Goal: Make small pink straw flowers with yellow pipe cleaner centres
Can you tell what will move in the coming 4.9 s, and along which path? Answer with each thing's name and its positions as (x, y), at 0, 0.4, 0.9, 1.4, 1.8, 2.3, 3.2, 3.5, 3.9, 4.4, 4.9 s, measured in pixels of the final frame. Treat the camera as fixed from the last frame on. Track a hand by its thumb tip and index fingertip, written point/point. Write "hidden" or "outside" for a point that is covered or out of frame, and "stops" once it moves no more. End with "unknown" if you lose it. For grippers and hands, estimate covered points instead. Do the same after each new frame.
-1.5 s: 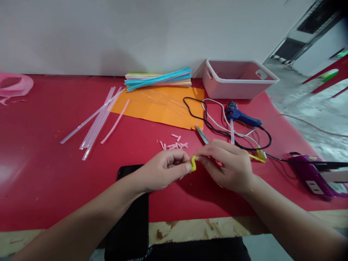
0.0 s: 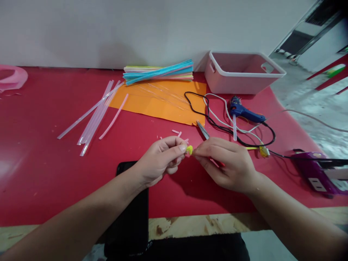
yellow pipe cleaner: (190, 150) (190, 156) (192, 152) (195, 158) (196, 159) (199, 155) (196, 150) (200, 164) (193, 152) (197, 165) (199, 163)
left hand: (190, 147)/(182, 153) (190, 162)/(187, 166) (191, 150)/(185, 157) (192, 157)/(188, 163) (194, 156)/(189, 156) (196, 157)/(192, 158) (194, 154)/(190, 157) (199, 169)/(192, 171) (192, 154)/(186, 158) (197, 170)/(190, 173) (198, 167)/(192, 169)
right hand: (201, 158)/(193, 158) (197, 154)/(196, 155) (200, 154)/(195, 154) (198, 160)/(195, 162) (201, 160)/(198, 165) (203, 156)/(202, 159) (201, 155)/(196, 155) (201, 154)/(196, 157) (201, 161)/(197, 163) (199, 157)/(198, 159) (202, 155)/(196, 157)

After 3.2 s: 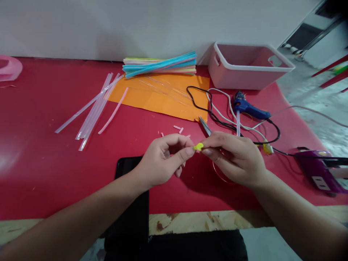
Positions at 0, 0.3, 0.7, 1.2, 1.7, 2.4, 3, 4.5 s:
yellow pipe cleaner: (199, 146) (203, 160) (195, 148) (199, 162) (201, 159) (202, 163) (192, 149) (193, 147)
left hand: (197, 150)/(192, 153) (202, 166)/(194, 168) (195, 150)/(188, 155) (199, 166)/(192, 170) (201, 164)/(194, 166) (202, 171)/(195, 172) (195, 151)/(186, 154) (192, 149)/(184, 155)
right hand: (204, 152)/(199, 151) (204, 150)/(199, 153) (204, 158)/(200, 159) (202, 153)/(201, 156) (205, 151)/(199, 154) (205, 149)/(202, 151) (205, 158)/(199, 160) (205, 151)/(199, 152)

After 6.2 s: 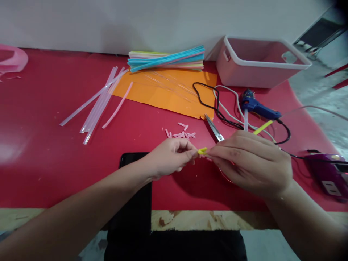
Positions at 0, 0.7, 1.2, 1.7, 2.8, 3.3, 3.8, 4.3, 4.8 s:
yellow pipe cleaner: (202, 152) (200, 141) (206, 161) (199, 143) (209, 157) (204, 142) (199, 142) (206, 141) (202, 146)
left hand: (202, 152)/(195, 158) (198, 140)/(193, 148) (207, 166)/(200, 172) (198, 143)/(193, 148) (203, 160)/(199, 165) (199, 146)/(194, 151) (194, 146)/(192, 150) (199, 145)/(194, 149) (201, 148)/(198, 155)
right hand: (211, 154)/(208, 155) (207, 154)/(203, 152) (210, 150)/(207, 152) (211, 154)/(202, 153) (215, 147)/(209, 147) (214, 146)/(206, 148) (211, 149)/(206, 148) (213, 148)/(208, 137) (208, 149)/(202, 143)

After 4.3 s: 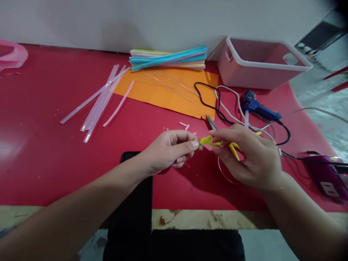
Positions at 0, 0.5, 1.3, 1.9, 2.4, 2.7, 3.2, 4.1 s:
yellow pipe cleaner: (208, 141) (204, 145) (207, 158) (203, 143) (201, 155) (202, 141) (206, 164) (201, 141)
left hand: (201, 145)/(196, 149) (203, 148)/(200, 155) (209, 160)/(200, 176) (199, 140)/(193, 154) (199, 152)/(193, 163) (197, 139)/(194, 153) (213, 165)/(199, 179) (197, 144)/(194, 155)
right hand: (215, 147)/(210, 137) (209, 149)/(204, 143) (210, 145)/(206, 145) (215, 153)/(216, 157) (206, 156)/(206, 158) (214, 149)/(210, 150) (209, 155)/(201, 156) (212, 150)/(205, 148)

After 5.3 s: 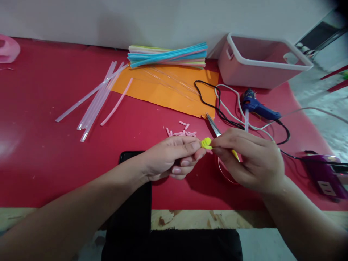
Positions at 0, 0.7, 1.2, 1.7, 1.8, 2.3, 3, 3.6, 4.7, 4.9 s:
yellow pipe cleaner: (207, 144) (201, 140) (206, 153) (203, 145) (201, 140) (211, 149) (197, 141) (209, 154) (196, 147) (198, 155)
left hand: (202, 145)/(196, 159) (197, 135)/(194, 152) (205, 162)/(201, 173) (198, 145)/(196, 155) (197, 140)/(194, 151) (203, 151)/(199, 165) (193, 135)/(199, 137) (212, 161)/(205, 153) (193, 144)/(192, 149) (191, 155)/(193, 161)
right hand: (216, 149)/(208, 150) (209, 154)/(203, 155) (208, 143)/(206, 144) (211, 150)/(208, 152) (211, 151)/(207, 152) (212, 144)/(206, 145) (214, 148)/(207, 148) (221, 145)/(218, 145) (207, 154)/(199, 154) (210, 157)/(202, 160)

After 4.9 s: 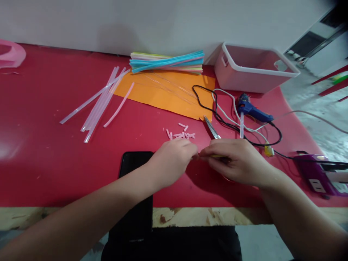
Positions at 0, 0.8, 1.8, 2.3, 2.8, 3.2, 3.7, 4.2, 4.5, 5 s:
yellow pipe cleaner: (197, 155) (192, 139) (192, 137) (200, 148) (199, 140) (195, 146) (194, 136) (205, 154) (199, 136) (201, 149)
thin clear plastic stick: hidden (212, 129) (212, 130) hidden hidden hidden (224, 127) (215, 161) hidden hidden
left hand: (190, 155)/(192, 161) (195, 135)/(188, 138) (194, 135)/(187, 137) (191, 149)/(194, 152) (197, 140)/(191, 142) (189, 145)/(189, 149) (192, 134)/(185, 137) (195, 157)/(198, 161) (196, 137)/(189, 140) (190, 150)/(193, 153)
right hand: (208, 157)/(200, 159) (200, 149)/(194, 150) (200, 149)/(194, 148) (208, 145)/(203, 145) (204, 144)/(200, 146) (204, 150)/(198, 152) (200, 144)/(194, 145) (212, 148)/(208, 151) (205, 144)/(202, 146) (207, 142)/(202, 146)

